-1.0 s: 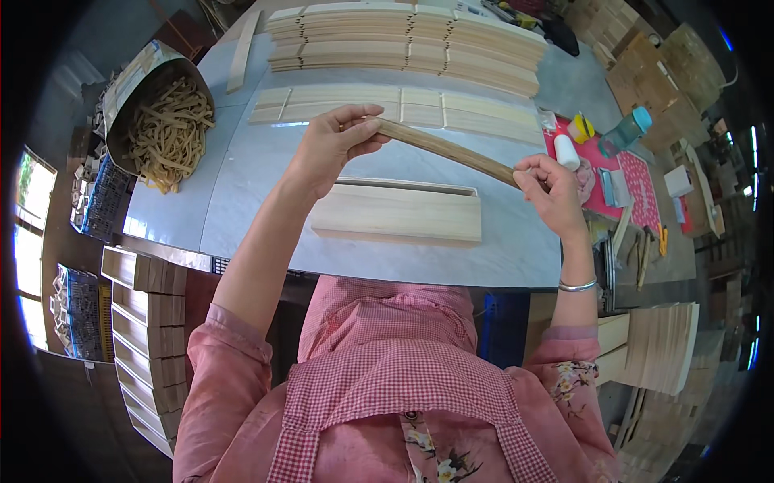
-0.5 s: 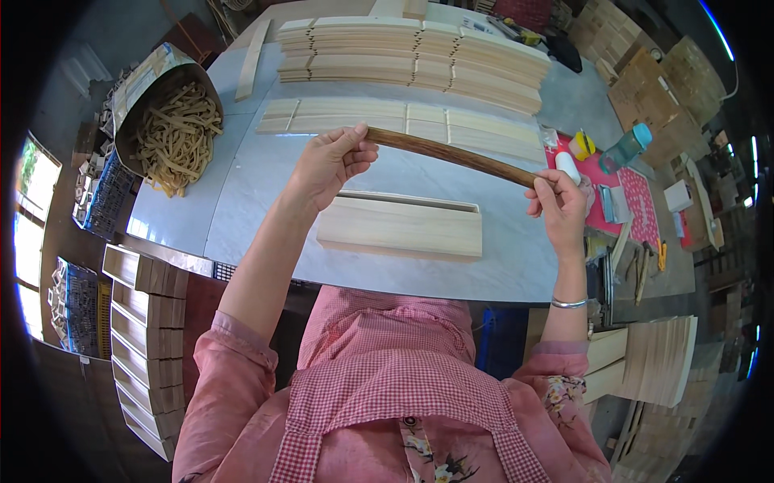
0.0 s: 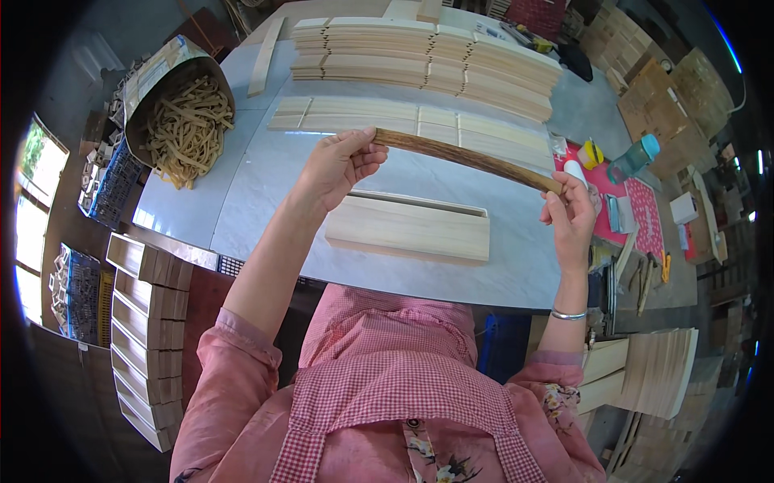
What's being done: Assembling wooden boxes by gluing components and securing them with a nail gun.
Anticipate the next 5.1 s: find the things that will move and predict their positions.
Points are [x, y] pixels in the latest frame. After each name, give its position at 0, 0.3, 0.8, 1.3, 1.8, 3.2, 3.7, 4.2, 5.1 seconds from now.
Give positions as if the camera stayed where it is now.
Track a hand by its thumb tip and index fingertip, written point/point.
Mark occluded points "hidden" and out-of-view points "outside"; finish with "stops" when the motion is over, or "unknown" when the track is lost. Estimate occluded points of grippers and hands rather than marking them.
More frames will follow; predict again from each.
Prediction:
dark brown wooden strip: [467, 156] [461, 158] [465, 147] [486, 151] [493, 185] [515, 132] [391, 126] [252, 107] [245, 276]
left hand: [368, 131]/[375, 138] [367, 130]/[374, 137] [366, 111]/[373, 124] [378, 106]/[381, 127] [374, 131]/[368, 158] [402, 105]/[408, 93] [295, 131]/[300, 117] [220, 165]/[218, 158] [226, 310]/[224, 305]
right hand: [554, 190]/[550, 177] [549, 191]/[547, 178] [561, 181]/[551, 180] [591, 191]/[577, 209] [596, 214]/[580, 235] [600, 180]/[602, 160] [551, 163]/[545, 153] [547, 209]/[541, 204] [542, 211]/[539, 205]

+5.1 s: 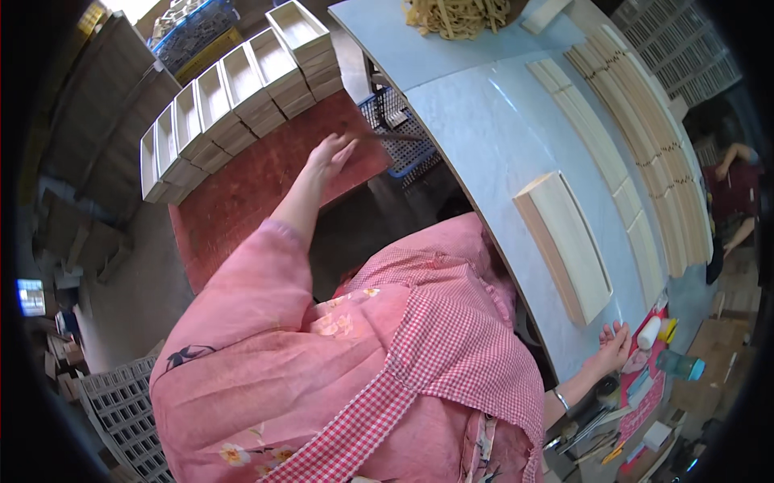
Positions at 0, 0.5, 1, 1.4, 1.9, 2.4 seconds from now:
pale thin wooden strip: [611, 417] [611, 417] [615, 413] [641, 298] [611, 227] [595, 225]
left hand: [343, 143]/[342, 138] [417, 97]/[424, 100] [460, 60]/[466, 51] [519, 100]/[542, 78] [569, 155]/[570, 156] [565, 161]/[565, 157]
right hand: [626, 328]/[626, 322] [606, 413]/[606, 412] [597, 423]/[590, 427] [625, 350]/[627, 350] [635, 290]/[638, 286] [620, 287]/[622, 282]

